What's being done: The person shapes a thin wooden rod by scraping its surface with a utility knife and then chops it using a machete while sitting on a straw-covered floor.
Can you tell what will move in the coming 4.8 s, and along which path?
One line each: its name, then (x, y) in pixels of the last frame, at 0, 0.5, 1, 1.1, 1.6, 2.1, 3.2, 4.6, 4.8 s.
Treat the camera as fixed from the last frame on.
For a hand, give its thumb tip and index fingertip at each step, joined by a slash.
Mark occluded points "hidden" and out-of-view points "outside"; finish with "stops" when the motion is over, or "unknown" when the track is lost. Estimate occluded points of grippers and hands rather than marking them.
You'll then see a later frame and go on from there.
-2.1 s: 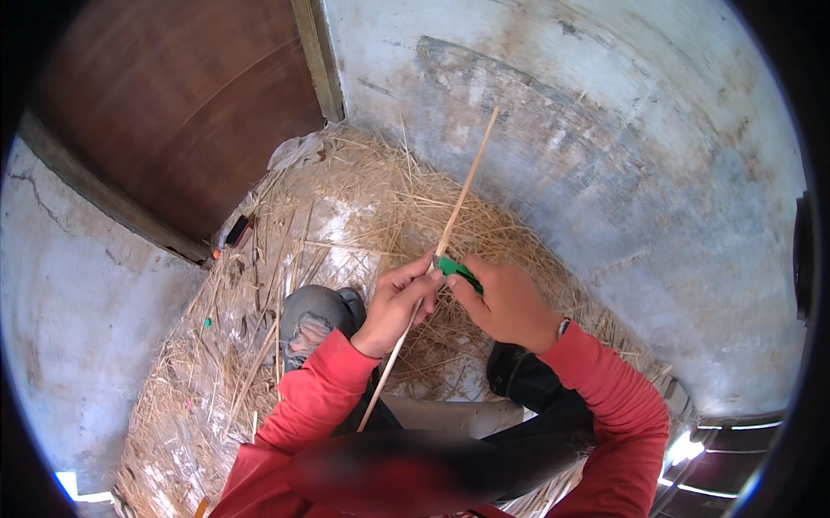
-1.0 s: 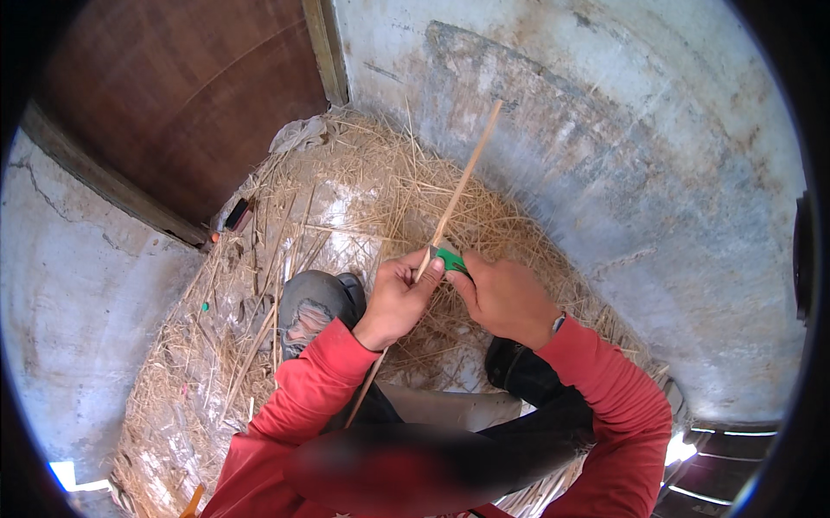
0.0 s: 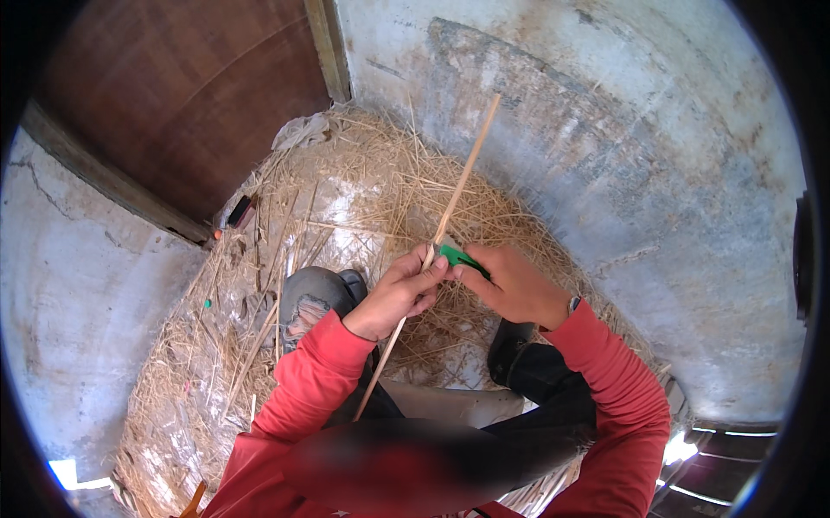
thin wooden rod: (434, 246) (440, 248) (434, 252) (435, 250) (430, 250) (428, 261) (422, 260) (436, 265) (453, 272)
green utility knife: (464, 263) (464, 268) (453, 268) (451, 267) (457, 256) (452, 266) (444, 263) (466, 240) (509, 193)
left hand: (442, 258)/(451, 262) (456, 264)/(466, 259) (451, 268)/(451, 270) (447, 268)/(446, 271) (451, 259)/(453, 263) (450, 267)/(449, 268) (442, 268)/(436, 269) (452, 257)/(452, 289) (460, 263)/(456, 301)
right hand: (460, 274)/(470, 269) (467, 283)/(467, 261) (457, 284)/(474, 271) (456, 285)/(474, 273) (460, 273)/(476, 262) (457, 282)/(474, 273) (453, 277)/(469, 271) (473, 255)/(490, 248) (502, 210)/(515, 205)

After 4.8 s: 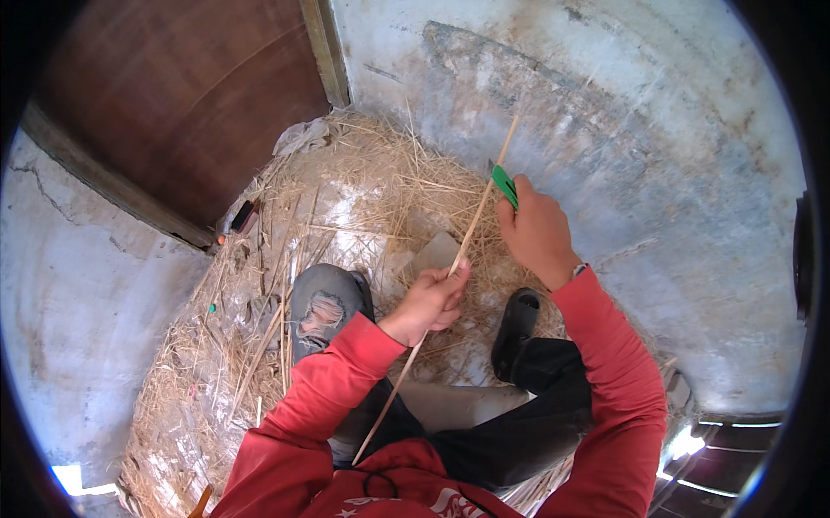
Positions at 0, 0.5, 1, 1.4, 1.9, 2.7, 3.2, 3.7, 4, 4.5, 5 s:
thin wooden rod: (455, 265) (462, 258) (465, 267) (448, 267) (439, 265) (439, 273) (430, 276) stops
green utility knife: (507, 188) (500, 205) (514, 210) (491, 236) (465, 273) (462, 276) (451, 272) (449, 259) (467, 270) (462, 272) (453, 259)
left hand: (461, 256)/(458, 294) (458, 261)/(479, 263) (467, 269)/(484, 274) (452, 274)/(462, 267) (459, 274)/(465, 257) (458, 278)/(460, 280) (448, 275)/(448, 284) (444, 264)/(445, 279) (458, 267)/(462, 268) (458, 271)/(459, 275) (450, 262)/(448, 272)
right hand: (501, 204)/(513, 200) (471, 216)/(482, 224) (486, 220)/(488, 238) (475, 246)/(484, 253) (467, 290)/(475, 284) (467, 290)/(482, 289) (469, 282)/(479, 282) (460, 276)/(471, 275) (472, 287)/(479, 274) (465, 290)/(482, 284) (462, 279)/(479, 273)

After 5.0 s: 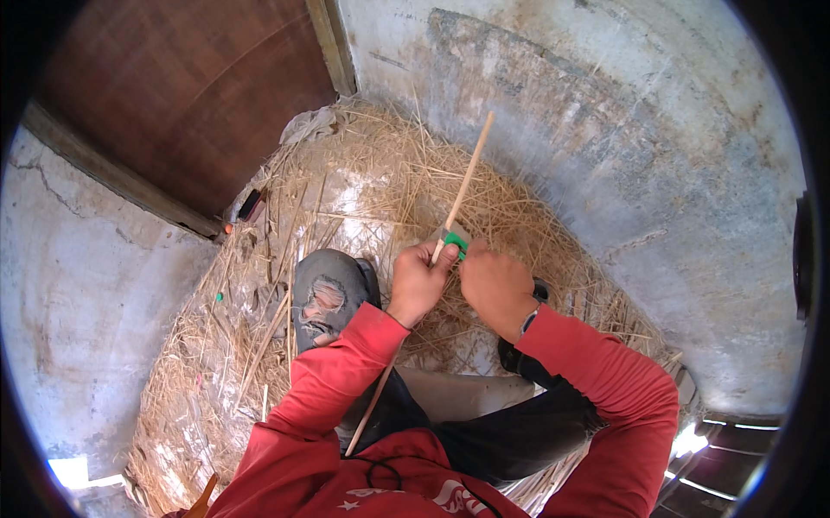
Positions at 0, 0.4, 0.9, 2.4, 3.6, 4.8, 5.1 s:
green utility knife: (458, 246) (464, 256) (456, 253) (502, 213) (454, 264) (466, 267) (463, 267)
left hand: (454, 248)/(452, 258) (459, 251)/(461, 245) (456, 253)/(458, 249) (454, 250)/(469, 242) (458, 267)/(463, 252) (467, 273)/(471, 254) (464, 274)/(461, 266)
right hand: (466, 266)/(483, 260) (469, 270)/(484, 267) (463, 268)/(482, 264) (490, 228)/(500, 231) (464, 279)/(482, 273) (470, 285)/(485, 281) (475, 281)/(489, 280)

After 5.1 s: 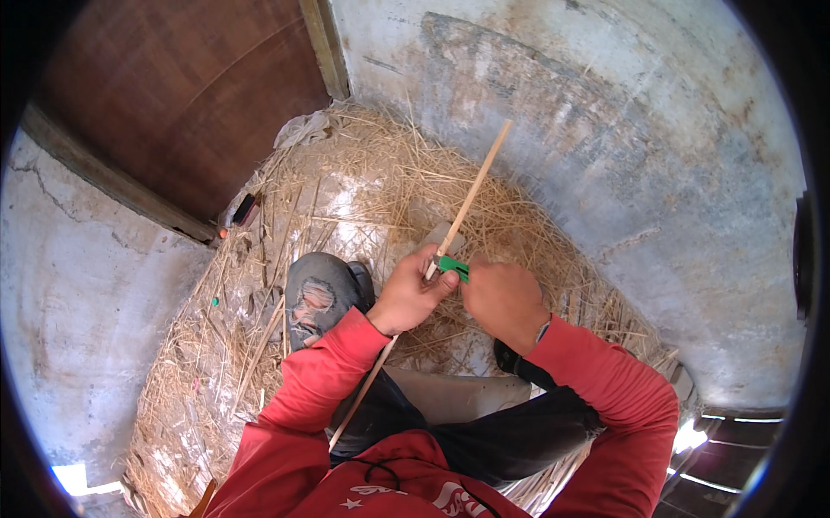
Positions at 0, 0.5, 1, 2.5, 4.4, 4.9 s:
thin wooden rod: (432, 268) (425, 268) (459, 281) (584, 195) (448, 304) (464, 274)
green utility knife: (456, 268) (446, 263) (520, 170) (382, 238) (541, 280) (545, 186)
left hand: (457, 274)/(455, 267) (447, 271)/(445, 275) (477, 268)/(468, 286) (365, 150)/(372, 136) (410, 399)/(444, 364) (460, 292)/(478, 253)
right hand: (468, 282)/(483, 281) (467, 273)/(477, 270) (524, 188)/(534, 190) (573, 199)/(563, 215) (494, 299)/(492, 278) (507, 204)/(507, 205)

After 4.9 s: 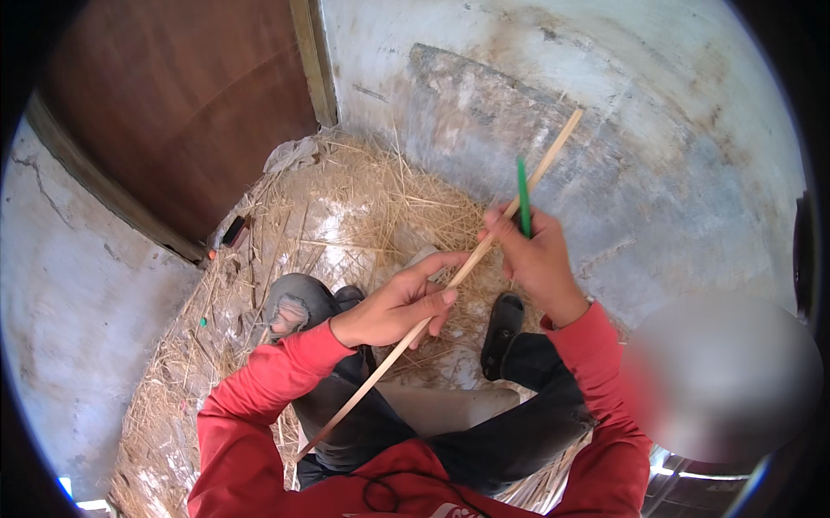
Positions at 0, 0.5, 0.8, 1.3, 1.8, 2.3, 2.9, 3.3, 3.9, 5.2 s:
thin wooden rod: (454, 282) (423, 255) (404, 272) (284, 258) hidden hidden hidden hidden hidden hidden
green utility knife: (524, 201) (453, 236) (437, 263) (685, 227) (612, 404) (572, 415) (594, 416) (599, 413) (749, 319) (566, 414)
wide bamboo strip: hidden hidden hidden hidden hidden hidden hidden (584, 407) (744, 293) (410, 202)
left hand: (452, 298)/(465, 264) (431, 256)/(440, 244) (428, 262)/(436, 256) (277, 293)/(291, 278) (288, 366)/(269, 347) (298, 380)/(286, 370) (293, 377)/(283, 369) (300, 372)/(292, 365) (256, 303)/(251, 293) (409, 180)/(412, 172)
right hand: (491, 218)/(490, 220) (457, 277)/(472, 275) (440, 284)/(458, 279) (670, 230)/(651, 244) (595, 395)/(595, 398) (552, 412)/(558, 413) (577, 411)/(586, 414) (583, 406)/(587, 410) (736, 299)/(738, 299) (553, 408)/(569, 409)

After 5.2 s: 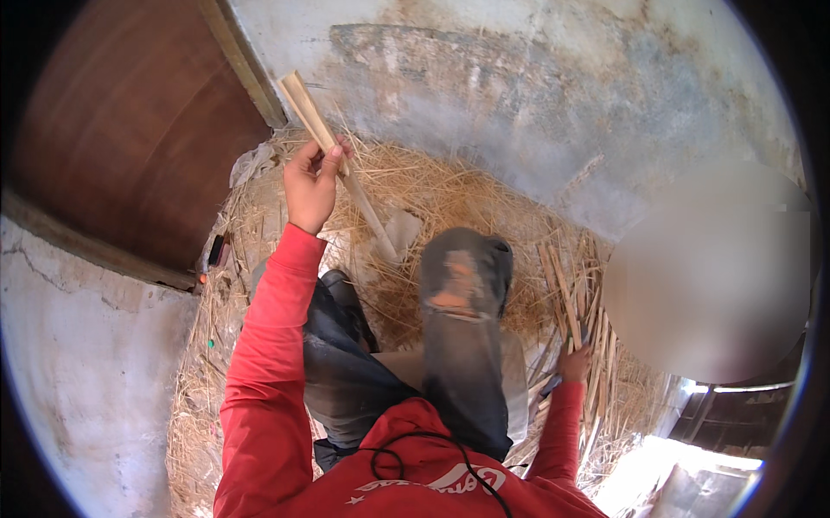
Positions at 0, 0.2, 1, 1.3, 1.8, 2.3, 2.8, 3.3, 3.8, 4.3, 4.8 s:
green utility knife: (571, 346) (551, 363) (547, 370) stops
wide bamboo strip: (342, 168) (351, 174) (360, 178) (357, 186) (369, 176) (382, 175) (374, 172) (374, 177) (367, 181) (374, 176) (385, 176)
machete: (549, 385) (549, 385) hidden hidden hidden (580, 218) (275, 184) (294, 180) (305, 182) (297, 181) (324, 170)
left hand: (334, 149)/(338, 141) (347, 154)/(351, 147) (356, 167)/(361, 162) (356, 174)/(360, 169) (375, 173)/(376, 169) (387, 168)/(384, 166) (378, 173)/(377, 165) (376, 176)/(375, 172) (371, 178)/(373, 174) (372, 176)/(371, 171) (387, 178)/(383, 176)
right hand: (563, 344)/(580, 342) (531, 379)/(550, 374) (528, 392)/(556, 393) (533, 393)/(552, 393) (590, 395)/(591, 397) (591, 314)/(609, 277) (394, 273)/(408, 221) (380, 279)/(391, 229) (358, 289)/(373, 235) (389, 285)/(400, 227) (415, 269)/(427, 214)

